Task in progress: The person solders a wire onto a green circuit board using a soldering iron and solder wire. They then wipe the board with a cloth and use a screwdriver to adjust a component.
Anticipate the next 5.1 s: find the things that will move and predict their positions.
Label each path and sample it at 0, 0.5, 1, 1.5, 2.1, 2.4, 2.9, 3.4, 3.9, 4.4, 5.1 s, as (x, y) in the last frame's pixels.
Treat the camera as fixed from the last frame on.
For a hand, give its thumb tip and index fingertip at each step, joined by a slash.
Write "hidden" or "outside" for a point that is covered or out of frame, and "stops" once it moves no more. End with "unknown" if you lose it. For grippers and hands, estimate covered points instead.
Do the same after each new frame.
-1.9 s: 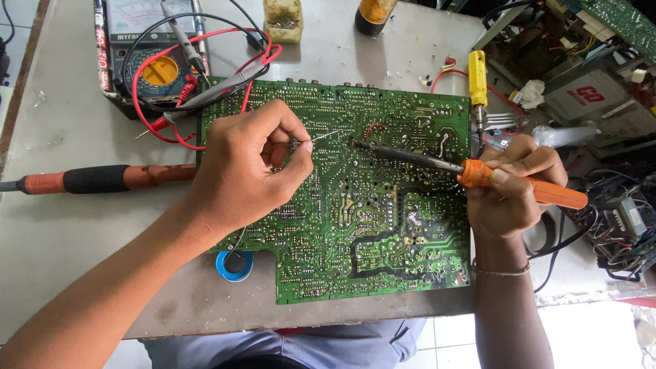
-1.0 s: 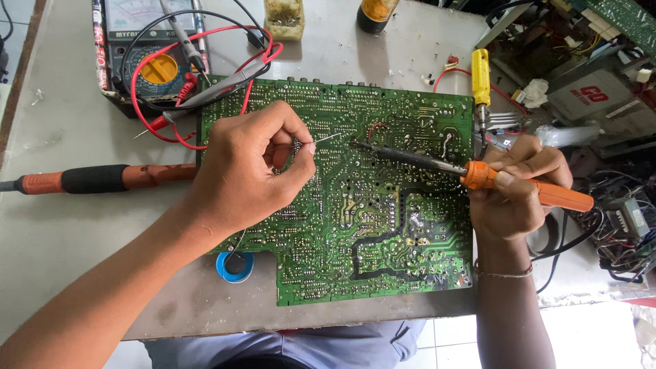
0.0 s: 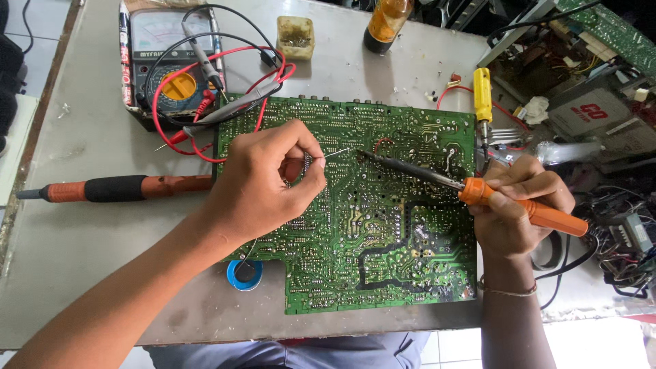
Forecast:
orange-handled soldering iron: (472, 191) (467, 207) (463, 209) (467, 210) (468, 213) (469, 216) (468, 218) (468, 211) (455, 227) (463, 223) (466, 222)
thin silver solder wire: (324, 157) (323, 157) (324, 158) (325, 159) (324, 159) (325, 159) (325, 160) (325, 160) (325, 160) (331, 162) (346, 165)
left hand: (319, 162)/(309, 167) (319, 163)/(309, 167) (321, 164)/(309, 167) (320, 163)/(308, 168) (321, 164)/(309, 167) (322, 164)/(310, 168) (321, 165)/(311, 169) (321, 164)/(310, 168) (320, 164)/(310, 169) (324, 168)/(319, 171) (332, 162)/(330, 172)
right hand: (497, 195)/(509, 202) (486, 214)/(498, 220) (482, 221)/(493, 222) (485, 219)/(500, 222) (488, 221)/(503, 228) (491, 222)/(504, 230) (490, 225)/(504, 232) (490, 224)/(503, 225) (470, 242)/(485, 249) (479, 229)/(495, 237) (492, 233)/(506, 240)

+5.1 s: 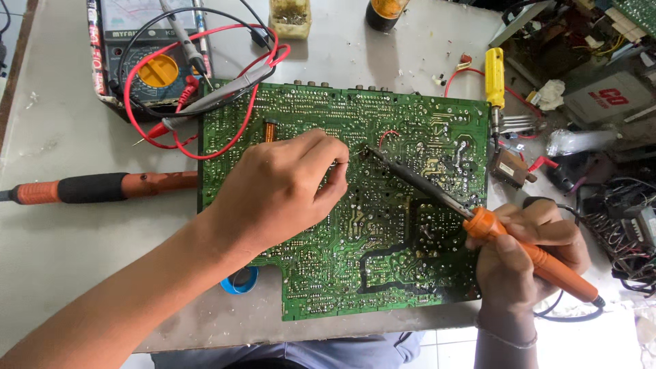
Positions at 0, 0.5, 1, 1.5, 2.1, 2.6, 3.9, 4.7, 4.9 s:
orange-handled soldering iron: (478, 221) (477, 229) (474, 226) (472, 227) (471, 226) (473, 226) (458, 233) stops
thin silver solder wire: (347, 161) (343, 157) (346, 162) (348, 160) (344, 158) (349, 157) (335, 158) stops
right hand: (507, 235)/(522, 242) (500, 240)/(516, 245) (497, 235)/(514, 242) (495, 236)/(511, 245) (495, 235)/(509, 245) (496, 234)/(512, 242) (476, 251)/(492, 258) (469, 261)/(485, 258) (473, 260)/(489, 255)

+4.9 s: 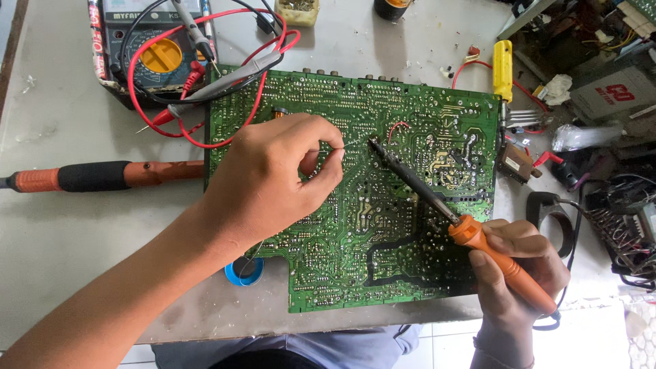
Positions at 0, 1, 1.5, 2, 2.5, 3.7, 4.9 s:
orange-handled soldering iron: (463, 229) (478, 219) (476, 228) (469, 233) (471, 232) (452, 255) (465, 227)
right hand: (480, 254)/(496, 250) (498, 235)/(515, 237) (501, 243)/(519, 253) (493, 251)/(500, 253) (493, 250)/(502, 252) (485, 275)/(487, 268) (487, 248)/(495, 245)

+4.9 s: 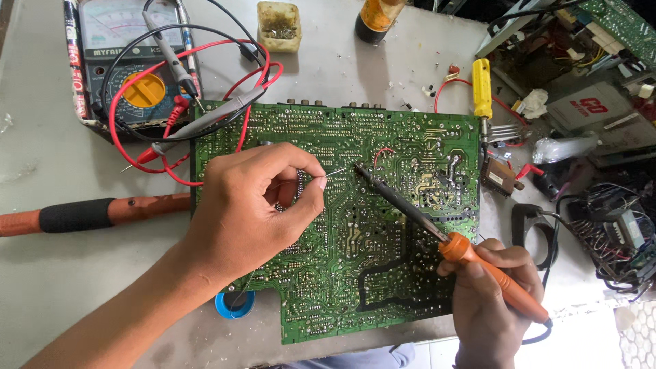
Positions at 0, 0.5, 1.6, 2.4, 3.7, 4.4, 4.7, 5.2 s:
thin silver solder wire: (326, 175) (326, 175) (328, 178) (328, 180) (345, 177) (338, 170) (330, 173) (329, 174)
left hand: (319, 180)/(316, 184) (320, 180)/(316, 186) (322, 182)/(320, 187) (322, 184)/(320, 189) (328, 178)/(329, 188) (327, 171)/(325, 183) (320, 174)/(317, 186) (319, 176)/(316, 187)
right hand: (473, 266)/(481, 263) (464, 278)/(475, 273) (461, 276)/(474, 272) (466, 278)/(477, 273) (472, 273)/(483, 272) (479, 259)/(489, 264) stops

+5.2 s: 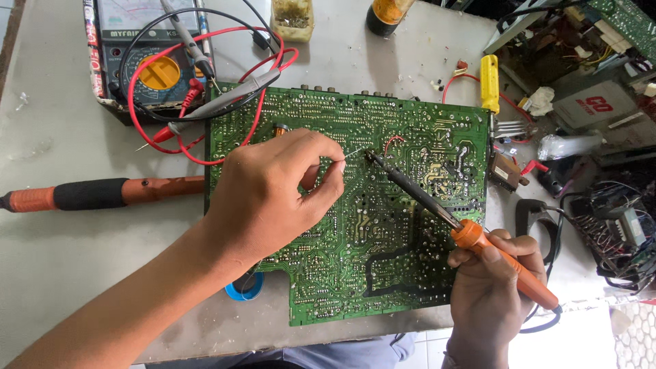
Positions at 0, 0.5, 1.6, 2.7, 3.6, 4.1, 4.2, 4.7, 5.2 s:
orange-handled soldering iron: (465, 233) (465, 248) (457, 253) (455, 252) (451, 261) (452, 262) (451, 265) (450, 260) (450, 252)
right hand: (490, 250)/(498, 254) (486, 265)/(496, 270) (475, 272)/(485, 276) (473, 270)/(484, 275) (472, 279)/(477, 283) (471, 282)/(478, 285) (471, 287)/(476, 287) (468, 278)/(476, 283) (468, 272)/(478, 275)

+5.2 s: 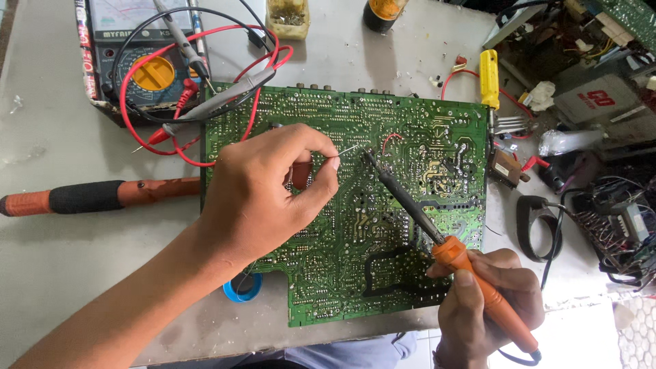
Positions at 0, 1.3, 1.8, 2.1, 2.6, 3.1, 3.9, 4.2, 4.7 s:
thin silver solder wire: (338, 155) (338, 154) (339, 156) (339, 156) (359, 160) (360, 159) (365, 158) (359, 157) (254, 113)
left hand: (331, 158)/(327, 163) (330, 158)/(325, 164) (332, 159)/(327, 164) (331, 160)/(328, 164) (348, 157)/(343, 167) (345, 153)/(342, 167) (353, 150)/(344, 167) (350, 156)/(346, 158) (247, 113)/(244, 124)
right hand: (466, 271)/(476, 273) (463, 276)/(473, 278) (464, 275)/(473, 279) (465, 275)/(476, 279) (480, 274)/(488, 276) (469, 276)/(476, 279) (466, 280)/(475, 283) (463, 278)/(474, 285) (460, 272)/(472, 279)

